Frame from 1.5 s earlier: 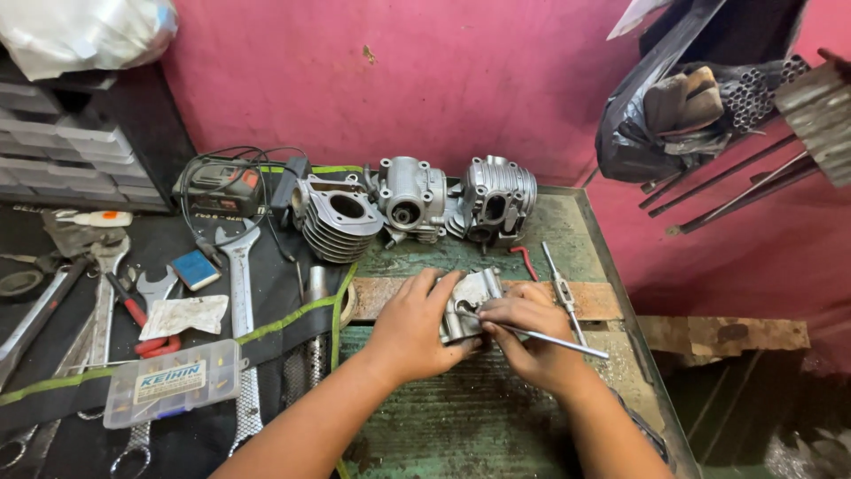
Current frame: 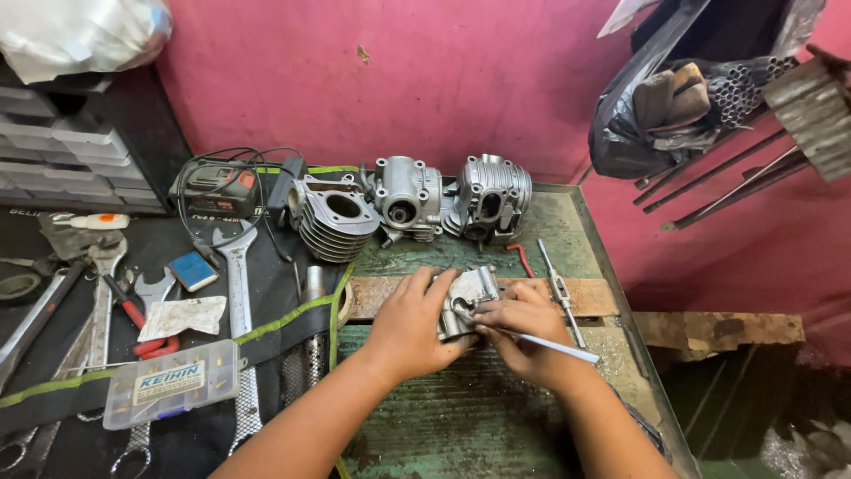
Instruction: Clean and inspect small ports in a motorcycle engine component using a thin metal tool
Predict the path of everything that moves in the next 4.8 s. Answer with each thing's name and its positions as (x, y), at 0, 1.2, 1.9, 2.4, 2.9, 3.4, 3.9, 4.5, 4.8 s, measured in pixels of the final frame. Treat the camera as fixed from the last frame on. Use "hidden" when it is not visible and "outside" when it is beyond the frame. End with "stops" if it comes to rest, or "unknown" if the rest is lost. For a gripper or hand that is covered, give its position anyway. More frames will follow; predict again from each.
thin metal rod tool: (531, 338) (511, 360) (521, 350) (523, 350) (521, 351) (523, 352) (529, 349) (527, 356) (526, 356)

